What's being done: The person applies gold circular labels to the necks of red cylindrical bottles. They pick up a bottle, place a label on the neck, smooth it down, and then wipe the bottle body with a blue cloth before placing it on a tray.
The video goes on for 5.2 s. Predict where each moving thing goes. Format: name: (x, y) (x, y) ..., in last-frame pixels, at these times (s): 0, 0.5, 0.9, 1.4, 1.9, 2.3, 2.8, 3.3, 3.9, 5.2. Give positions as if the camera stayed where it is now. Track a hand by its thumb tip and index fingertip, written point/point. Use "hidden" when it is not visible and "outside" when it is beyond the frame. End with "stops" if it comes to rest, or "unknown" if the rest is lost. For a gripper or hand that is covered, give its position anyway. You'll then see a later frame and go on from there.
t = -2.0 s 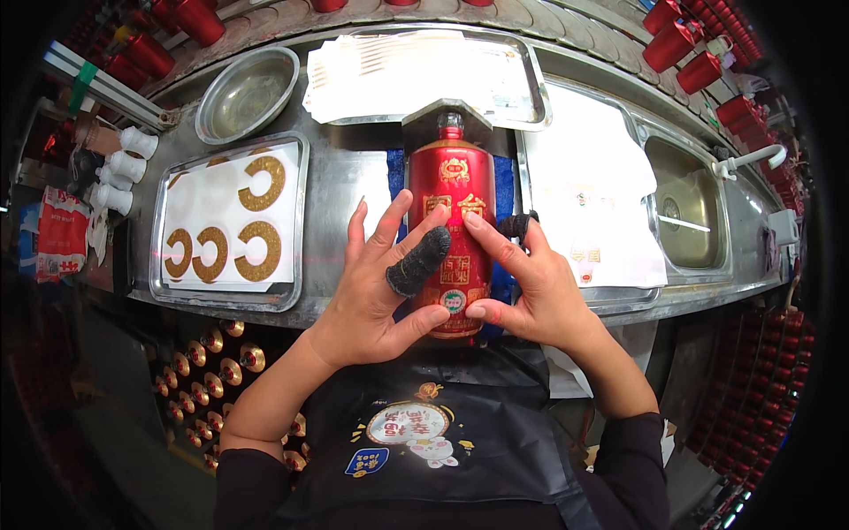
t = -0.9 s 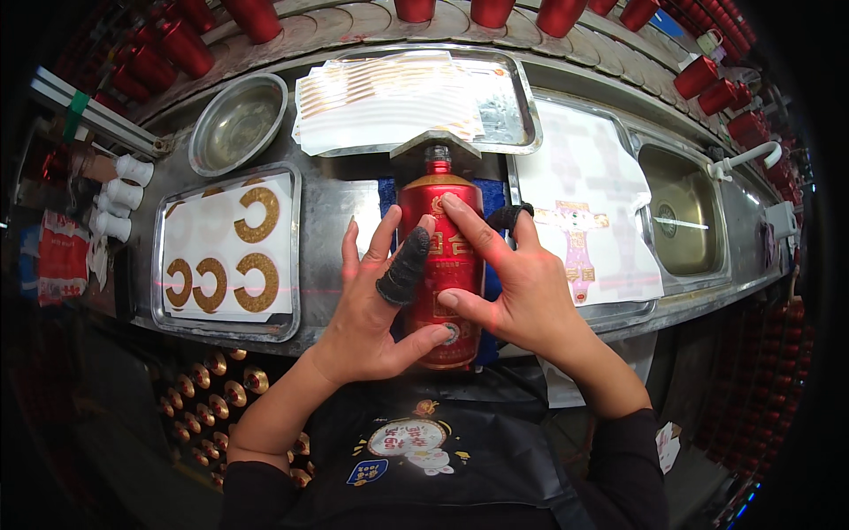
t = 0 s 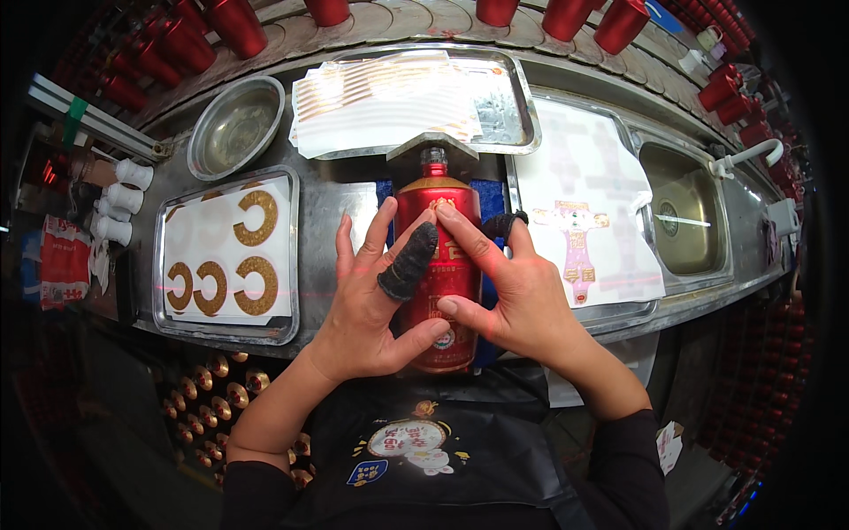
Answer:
dark blue scraper: hidden hidden hidden hidden hidden hidden hidden hidden (456, 340) (502, 168)
left hand: (443, 327)/(439, 229) (433, 341)/(410, 244) (417, 329)/(398, 238) (435, 341)/(431, 257) (435, 340)/(429, 255) (437, 342)/(432, 257) (440, 340)/(438, 257) (442, 342)/(435, 255) (444, 359)/(381, 237) (423, 319)/(384, 229)
right hand: (444, 307)/(446, 209) (464, 313)/(463, 229) (466, 326)/(470, 238) (461, 338)/(460, 245) (464, 340)/(463, 239) (464, 337)/(466, 235) (459, 330)/(459, 231) (467, 331)/(467, 231) (474, 327)/(466, 298) (491, 209)/(483, 190)

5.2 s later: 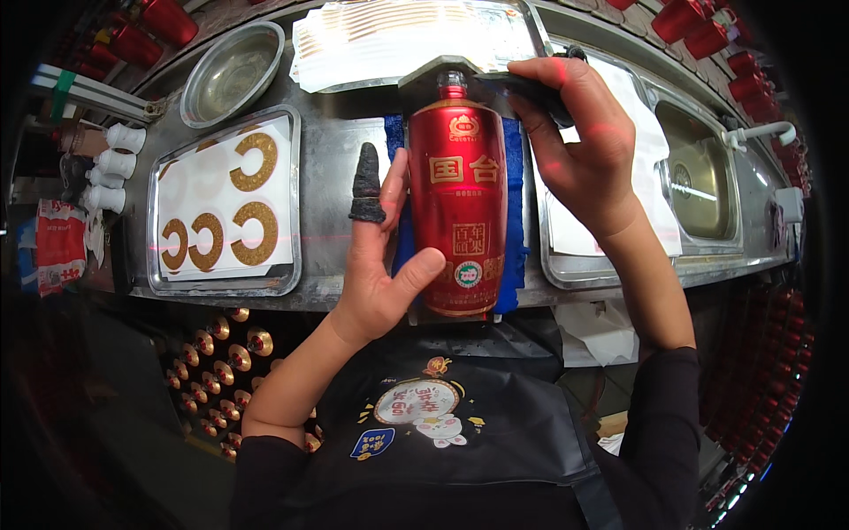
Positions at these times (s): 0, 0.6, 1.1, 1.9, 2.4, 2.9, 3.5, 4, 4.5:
red bottle with gold lettering: (458, 201) (458, 197) (457, 204) (428, 197) (419, 176) (455, 200) stops
dark blue scraper: (528, 93) (447, 334) (492, 254) (503, 264) (503, 245) (548, 260) (529, 300) (513, 283) (485, 276)
left hand: (441, 256)/(395, 160) (393, 283)/(354, 191) (463, 318)/(406, 190) (434, 306)/(401, 235) (433, 281)/(377, 193) (462, 292)/(400, 193) (475, 285)/(465, 202) (472, 302)/(425, 197) (454, 295)/(398, 198)
right hand: (515, 137)/(509, 113) (445, 355)/(441, 362) (499, 254)/(504, 228) (507, 266)/(519, 255) (492, 254)/(515, 241) (497, 276)/(518, 258) (491, 312)/(499, 294) (517, 318)/(514, 303) (495, 244)/(484, 238)

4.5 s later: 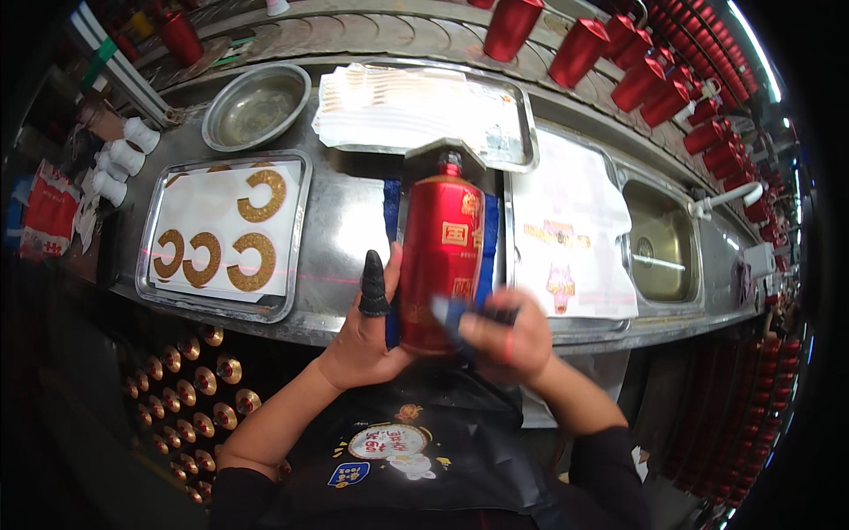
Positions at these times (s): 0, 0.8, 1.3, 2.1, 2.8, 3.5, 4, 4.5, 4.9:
red bottle with gold lettering: (442, 256) (441, 259) (477, 226) outside (289, 504) hidden hidden hidden hidden
plain red bottle: hidden hidden hidden hidden (297, 26) (460, 2) (418, 16) (312, 197) (332, 223)
dark blue scraper: (460, 319) (523, 270) (548, 274) (317, 365) (423, 308) (548, 311) (531, 305) (466, 304) hidden
left hand: (427, 342)/(392, 251) (447, 361)/(418, 241) (466, 146)/(443, 148) outside (280, 503)/(279, 507) (488, 6)/outside outside (349, 159)/(302, 125) (419, 270)/(332, 197)
right hand: (469, 296)/(463, 288) (514, 282)/(524, 279) (531, 274)/(539, 234) (302, 371)/(301, 364) (411, 265)/(395, 271) (560, 303)/(560, 288) (539, 293)/(533, 277) (439, 306)/(439, 282) (366, 293)/(399, 198)

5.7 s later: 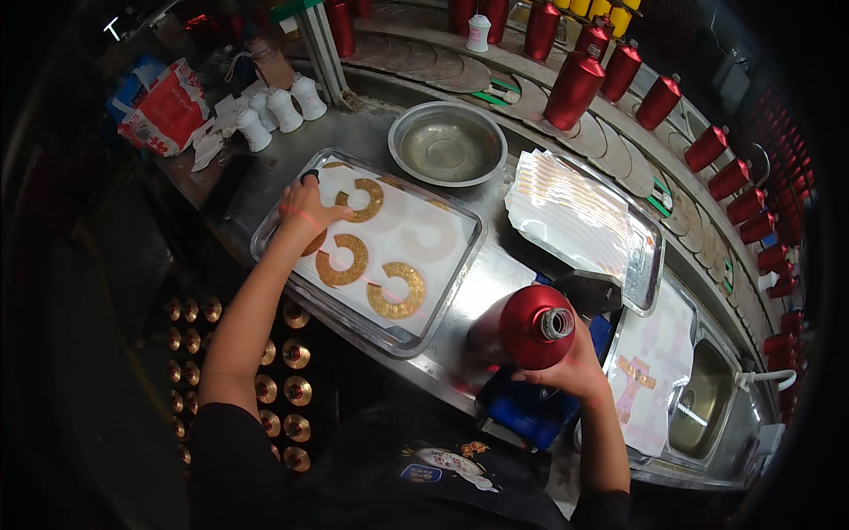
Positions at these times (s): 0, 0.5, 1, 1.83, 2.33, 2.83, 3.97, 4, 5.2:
gold C-shaped label: (359, 200) (322, 172) (365, 233) (551, 347) (541, 331) (538, 331) (542, 333) (543, 333) (529, 320)
left hand: (349, 214)/(314, 186) (311, 181)/(293, 172) (363, 224)/(352, 205) (506, 356)/(494, 326) (508, 341)/(505, 272) (515, 339)/(509, 275) (521, 382)/(514, 313) (521, 382)/(513, 314) (529, 356)/(517, 295)
right hand: (515, 381)/(535, 296) (507, 381)/(567, 293) (517, 384)/(559, 344) (571, 368)/(597, 316) (555, 348)/(599, 291) (557, 342)/(591, 285) (556, 340)/(592, 279) (553, 341)/(592, 279) (559, 320)/(581, 261)

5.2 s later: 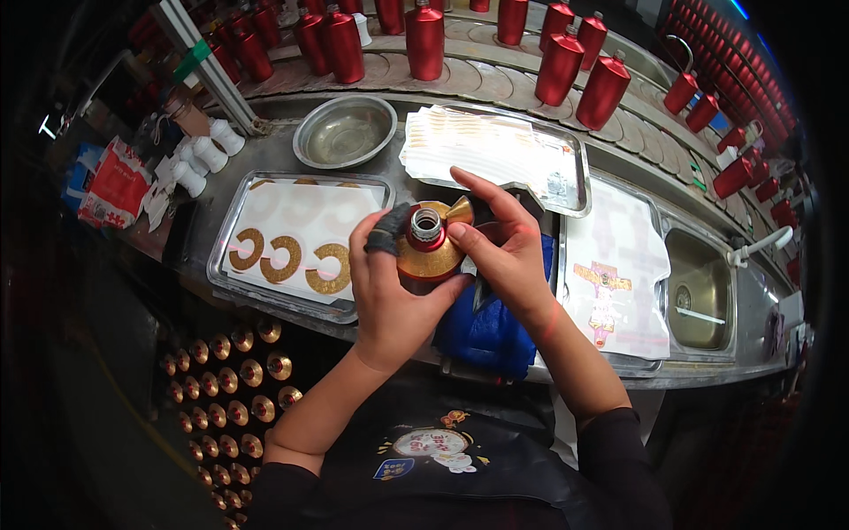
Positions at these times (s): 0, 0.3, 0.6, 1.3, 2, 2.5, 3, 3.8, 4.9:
plain red bottle: (427, 252) (418, 260) (412, 260) (413, 268) (413, 266) (413, 265) (417, 267) (429, 263) (424, 257)
dark blue scraper: (480, 291) (487, 301) (485, 302) (482, 307) (491, 262) (482, 231) (461, 275) (451, 283) (448, 278)
gold C-shaped label: (432, 245) (424, 256) (416, 256) (415, 267) (414, 267) (414, 267) (419, 269) (437, 260) (434, 255)
left hand: (451, 282)/(404, 223) (441, 309)/(412, 219) (434, 307)/(410, 215) (411, 289)/(414, 228) (413, 291)/(416, 231) (416, 298)/(416, 229) (430, 319)/(421, 233) (462, 296)/(416, 238) (455, 296)/(418, 218)
right hand: (454, 233)/(459, 174) (455, 252)/(459, 183) (449, 248)/(455, 180) (441, 281)/(448, 235) (480, 225)/(471, 222) (460, 248)/(472, 222) (463, 294)/(457, 276) (452, 314)/(437, 294) (447, 296)/(441, 283)

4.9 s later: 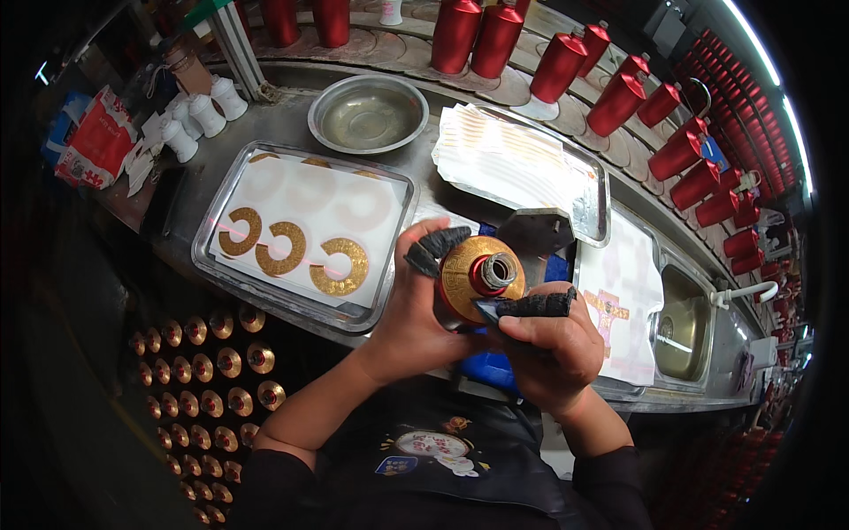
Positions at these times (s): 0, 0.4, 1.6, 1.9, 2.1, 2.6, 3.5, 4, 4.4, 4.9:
plain red bottle: (475, 282) (476, 283) (461, 300) (463, 303) (461, 303) (468, 287) (524, 322) (521, 314) stops
dark blue scraper: (504, 311) (502, 307) (509, 240) (493, 220) (442, 218) (536, 225) (559, 346) (551, 331) (569, 329) (575, 327)
gold C-shaped label: (482, 280) (483, 278) (465, 301) (471, 303) (469, 304) (474, 285) (542, 249) stops
left hand: (493, 323)/(475, 239) (488, 325)/(472, 246) (450, 355)/(469, 242) (460, 361)/(446, 231) (459, 355)/(437, 230) (479, 341)/(462, 246) (556, 316)/(505, 249) (561, 306)/(503, 266) (489, 207)/(447, 199) (426, 139)/(406, 130)
right hand: (496, 327)/(504, 320) (491, 331)/(501, 315) (505, 238)/(514, 220) (475, 235)/(479, 212) (436, 250)/(430, 225) (515, 242)/(525, 225) (539, 354)/(551, 316) (535, 344)/(541, 300) (560, 336)/(567, 299) (568, 334)/(575, 300)

